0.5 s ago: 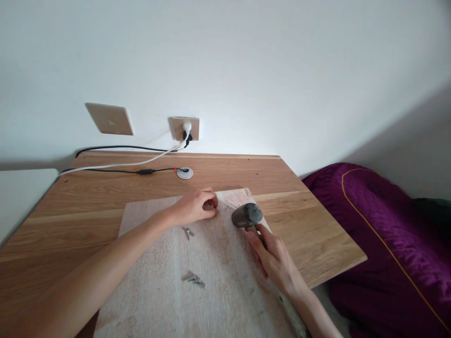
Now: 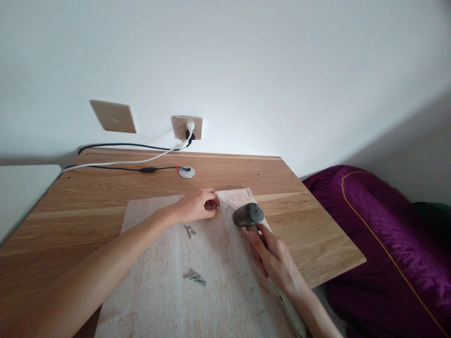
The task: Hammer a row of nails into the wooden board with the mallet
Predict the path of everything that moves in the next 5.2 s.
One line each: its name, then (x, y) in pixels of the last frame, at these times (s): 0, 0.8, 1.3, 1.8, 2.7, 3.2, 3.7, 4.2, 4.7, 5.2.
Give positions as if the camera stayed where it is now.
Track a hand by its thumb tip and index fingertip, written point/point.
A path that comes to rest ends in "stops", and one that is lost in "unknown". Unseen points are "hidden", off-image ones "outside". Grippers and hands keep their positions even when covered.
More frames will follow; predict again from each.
rubber mallet: (250, 221) (234, 208) (243, 217) (241, 217) (239, 220) (244, 219) (248, 230) stops
small metal nail: (189, 233) (189, 233) (189, 233) (189, 233) (189, 233) (189, 233) (195, 223) (201, 213) (206, 204) (208, 203)
left hand: (212, 210)/(216, 210) (212, 210)/(215, 213) (215, 210)/(216, 211) (216, 212)/(215, 211) (213, 211)/(215, 211) (211, 208)/(213, 205) (189, 234)/(194, 232) (189, 238)/(192, 239) (204, 209)/(206, 210) (207, 207)/(212, 206)
right hand: (249, 229)/(248, 238) (234, 218)/(234, 229) (241, 230)/(240, 239) (239, 229)/(237, 237) (239, 232)/(239, 242) (240, 231)/(239, 239) (246, 242)/(241, 244) stops

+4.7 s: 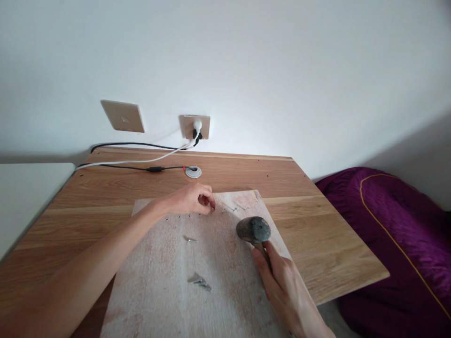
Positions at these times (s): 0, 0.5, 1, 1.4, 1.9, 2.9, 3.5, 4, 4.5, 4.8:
rubber mallet: (255, 235) (256, 235) (256, 235) (256, 235) (256, 236) (256, 235) (256, 236) (250, 223) (229, 205) (237, 206)
left hand: (210, 211)/(212, 212) (213, 209)/(219, 208) (211, 213)/(207, 210) (208, 212)/(207, 215) (211, 212)/(206, 217) (213, 213)/(210, 213) (213, 215)/(213, 213) (212, 214)/(212, 213) (216, 225)/(217, 203) (211, 214)/(211, 214)
right hand: (255, 250)/(249, 244) (254, 248)/(249, 246) (254, 248)/(248, 244) (255, 250)/(250, 245) (254, 249)/(248, 247) (254, 249)/(249, 248) (253, 249)/(249, 249) (247, 238)/(245, 248) (227, 220)/(226, 228) (234, 218)/(236, 230)

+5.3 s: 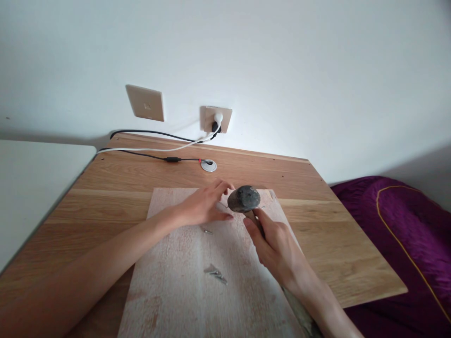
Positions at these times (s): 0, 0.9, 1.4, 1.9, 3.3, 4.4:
rubber mallet: (246, 205) (263, 229) stops
small metal nail: (207, 231) (207, 231) (207, 231) (207, 231) (206, 226) (207, 205)
left hand: (232, 218)/(233, 195) (232, 218)/(237, 197) (230, 212)/(230, 204) (227, 208)/(229, 204) (199, 225)/(201, 228) (202, 204)/(206, 213)
right hand: (246, 217)/(243, 224) (261, 243)/(254, 248) (261, 242)/(255, 250) (262, 242)/(254, 244) (259, 241)/(256, 251) (261, 243)/(254, 248)

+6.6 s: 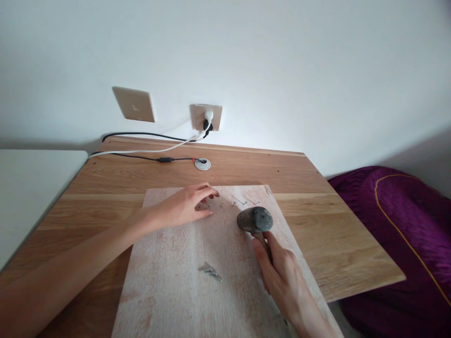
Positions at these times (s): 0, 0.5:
left hand: (212, 211)/(217, 202) (209, 207)/(207, 206)

